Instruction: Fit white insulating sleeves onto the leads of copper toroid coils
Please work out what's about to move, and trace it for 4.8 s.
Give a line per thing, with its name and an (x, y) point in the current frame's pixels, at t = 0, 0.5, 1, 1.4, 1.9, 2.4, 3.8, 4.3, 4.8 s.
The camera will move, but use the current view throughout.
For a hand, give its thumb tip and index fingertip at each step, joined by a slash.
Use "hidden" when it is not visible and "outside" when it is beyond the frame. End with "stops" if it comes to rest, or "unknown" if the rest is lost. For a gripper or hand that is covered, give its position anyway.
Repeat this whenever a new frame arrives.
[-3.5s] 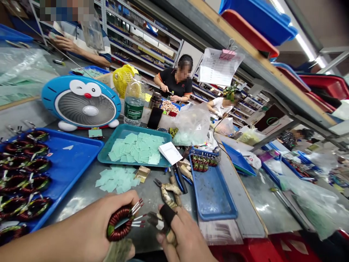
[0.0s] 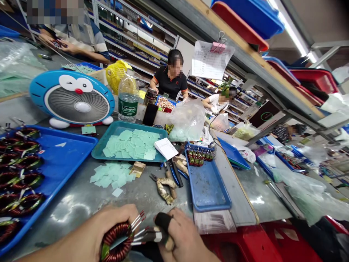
copper toroid coil: (117, 242) (118, 223) (119, 222) (119, 238) (123, 215) (124, 215) hidden hidden hidden
flat pliers with taped handles: (159, 237) (155, 230) (154, 230) (159, 230) (154, 220) (154, 221) hidden (161, 219) (152, 236)
left hand: outside/(121, 248) (130, 247)/(126, 226) (136, 233)/(127, 219) outside/(125, 240) (139, 233)/(125, 220) (141, 223)/(127, 221) unknown
right hand: (166, 245)/(155, 231) (151, 248)/(149, 215) (149, 251)/(150, 218) (150, 254)/(149, 241) (150, 257)/(150, 233) (160, 240)/(156, 228) unknown

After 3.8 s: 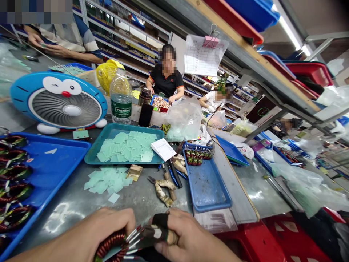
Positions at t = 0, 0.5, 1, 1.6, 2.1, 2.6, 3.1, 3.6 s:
copper toroid coil: hidden hidden hidden (117, 228) (117, 231) (122, 222) (116, 221) (116, 229)
flat pliers with taped handles: hidden (160, 225) (151, 244) (152, 229) (153, 229) (156, 221) (163, 212) (161, 215)

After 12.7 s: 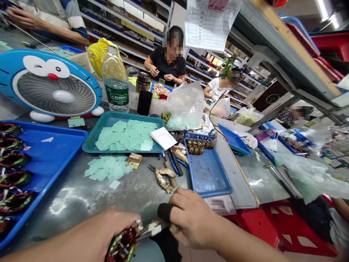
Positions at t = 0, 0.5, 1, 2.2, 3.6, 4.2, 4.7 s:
copper toroid coil: hidden (125, 221) (119, 231) (123, 212) hidden (119, 217) (128, 213)
flat pliers with taped handles: (156, 228) (152, 217) (151, 229) (148, 213) (148, 213) (155, 217) (152, 220)
right hand: (169, 220)/(164, 219) (170, 218)/(157, 201) (154, 226)/(149, 217) (157, 225)/(154, 222) (149, 223)/(145, 212) (154, 237)/(152, 234) (163, 225)/(158, 221)

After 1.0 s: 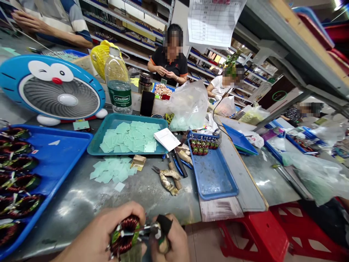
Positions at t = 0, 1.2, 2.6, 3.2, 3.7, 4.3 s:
copper toroid coil: (125, 234) (129, 215) hidden (125, 220) (134, 216) (135, 211)
flat pliers with taped handles: (157, 232) (154, 215) (154, 215) (161, 220) (158, 222) (163, 212)
left hand: (147, 238)/(136, 233) (144, 218)/(137, 217) unknown
right hand: (160, 229)/(156, 219) (163, 228)/(160, 225) (155, 225)/(150, 214) (161, 240)/(159, 237) (169, 227)/(164, 224) (168, 217)/(160, 199)

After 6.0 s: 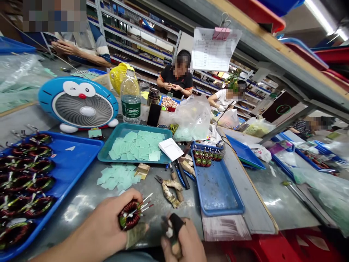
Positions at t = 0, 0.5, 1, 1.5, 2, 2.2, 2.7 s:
copper toroid coil: (130, 215) (131, 228) (137, 226) (136, 220) (135, 220) (132, 222) (132, 227)
flat pliers with taped handles: (170, 232) (160, 234) (161, 231) (162, 225) (165, 225) (166, 231) (155, 235)
left hand: (147, 227)/(139, 218) (139, 240)/(131, 237) (141, 246)/(139, 235) (148, 233)/(137, 230) (146, 234)/(136, 229) (150, 238)/(136, 233) (150, 239)/(142, 229)
right hand: (165, 236)/(165, 216) outside/(151, 254) (166, 242)/(162, 236) (164, 236)/(158, 220) (167, 233)/(163, 211) (169, 238)/(165, 222) (151, 240)/(149, 233)

